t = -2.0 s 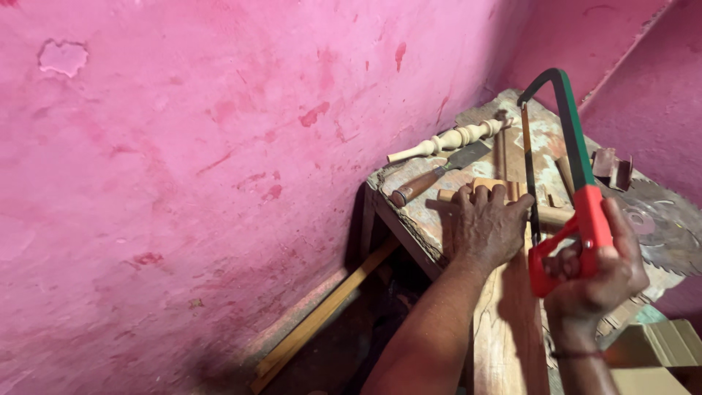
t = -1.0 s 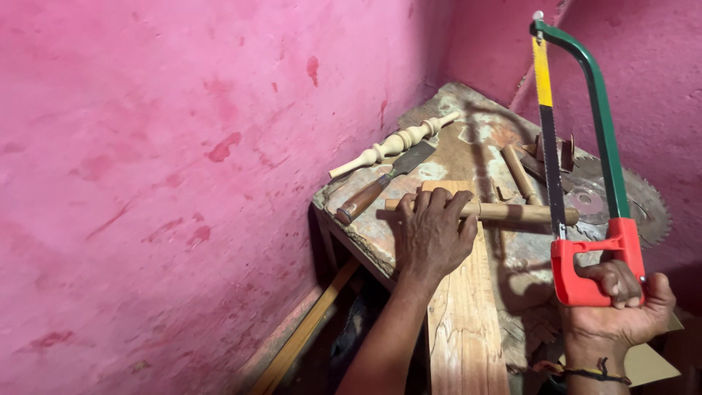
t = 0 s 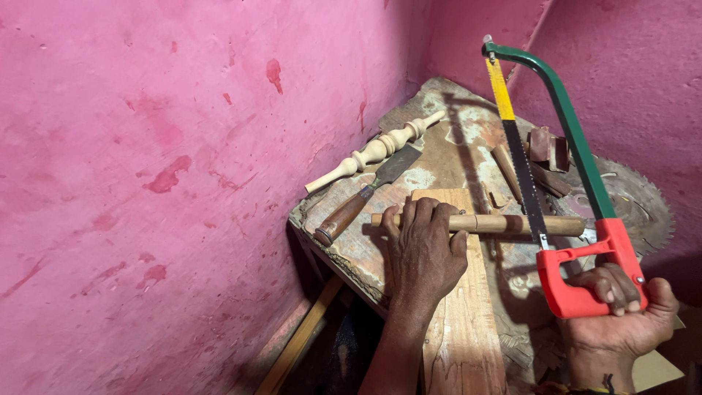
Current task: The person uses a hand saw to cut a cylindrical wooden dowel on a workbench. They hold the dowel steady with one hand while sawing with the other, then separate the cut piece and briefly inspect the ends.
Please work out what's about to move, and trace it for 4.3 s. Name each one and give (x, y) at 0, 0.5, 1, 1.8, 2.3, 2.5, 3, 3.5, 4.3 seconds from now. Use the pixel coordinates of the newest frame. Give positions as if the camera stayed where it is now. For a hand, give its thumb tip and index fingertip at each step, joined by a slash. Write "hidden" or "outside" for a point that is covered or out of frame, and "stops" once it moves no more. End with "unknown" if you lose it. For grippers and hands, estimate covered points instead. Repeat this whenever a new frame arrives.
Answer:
green hacksaw with red handle: (592, 187) (609, 189) (615, 190) (649, 174) (616, 180) (613, 182) (584, 176) (571, 173) (574, 178)
long plain wooden dowel: (478, 223) (476, 225) (467, 226) (442, 166) (406, 181) (414, 179) (447, 153) (472, 169) (477, 180)
left hand: (463, 238)/(450, 214) (464, 240)/(454, 214) (461, 241)/(460, 216) (434, 198)/(420, 175) (416, 176)/(400, 173) (427, 176)/(409, 170) (446, 180)/(436, 142) (479, 194)/(464, 159) (472, 206)/(470, 164)
right hand: (658, 285)/(639, 315) (675, 294)/(651, 324) (682, 296)/(658, 325) (665, 301)/(667, 324) (641, 274)/(637, 284) (641, 269)/(628, 274) (651, 264)/(609, 254) (657, 271)/(601, 256) (659, 275)/(610, 264)

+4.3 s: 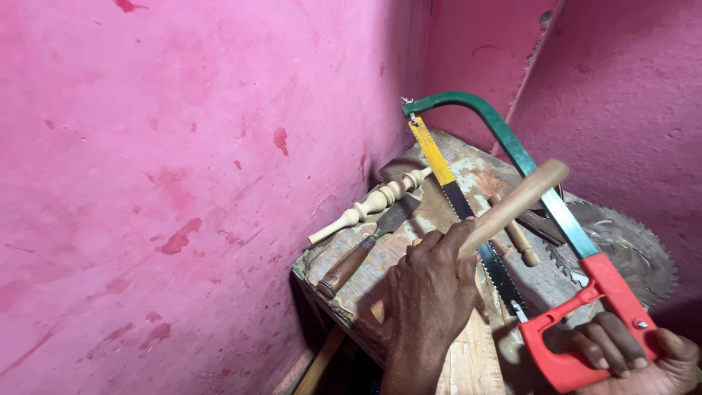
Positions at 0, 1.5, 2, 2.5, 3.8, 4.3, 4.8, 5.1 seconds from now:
green hacksaw with red handle: (573, 233) (578, 242) (582, 246) (602, 239) (600, 240) (600, 241) (623, 243) (647, 243)
long plain wooden dowel: (474, 238) (484, 262) (483, 252) (475, 241) (469, 268) (462, 259) (463, 264) (458, 258)
left hand: (470, 263)/(467, 223) (486, 282)/(479, 249) (488, 268)/(472, 248) (476, 251)/(475, 254) (460, 264)/(483, 255) (463, 249)/(480, 245) (451, 249)/(447, 245) (444, 247)/(430, 234)
right hand: (669, 334)/(619, 321) (661, 349)/(640, 346) (668, 348)/(643, 348) (657, 353)/(652, 363) (640, 337)/(617, 314) (643, 334)/(617, 312) (659, 345)/(633, 310) (680, 350)/(651, 318)

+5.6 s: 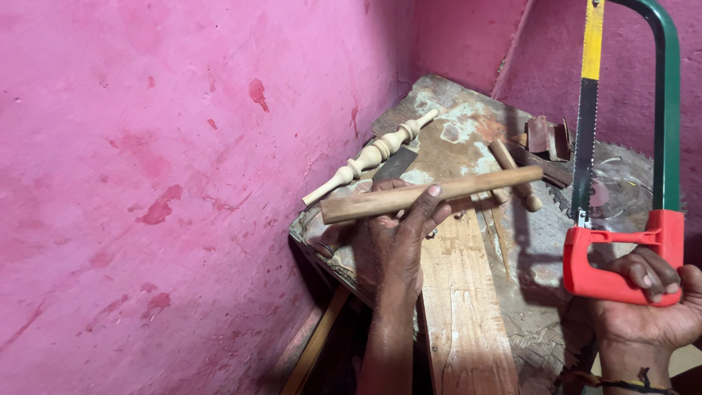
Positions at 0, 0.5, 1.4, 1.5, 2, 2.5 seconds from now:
green hacksaw with red handle: (667, 170) (648, 168) (638, 170) (637, 170) (647, 166) (678, 202)
long plain wooden dowel: (434, 192) (443, 189) (441, 192) (437, 194) (435, 192) (465, 198)
left hand: (435, 191)/(411, 184) (411, 185)/(420, 185) (424, 194)/(418, 183) (432, 198)/(416, 181) (437, 204)/(403, 180) (415, 204)/(399, 171)
right hand: (688, 272)/(671, 268) (679, 276)/(662, 273) (673, 276)/(643, 244) (673, 278)/(645, 249) (674, 275)/(660, 285) (676, 263)/(678, 271)

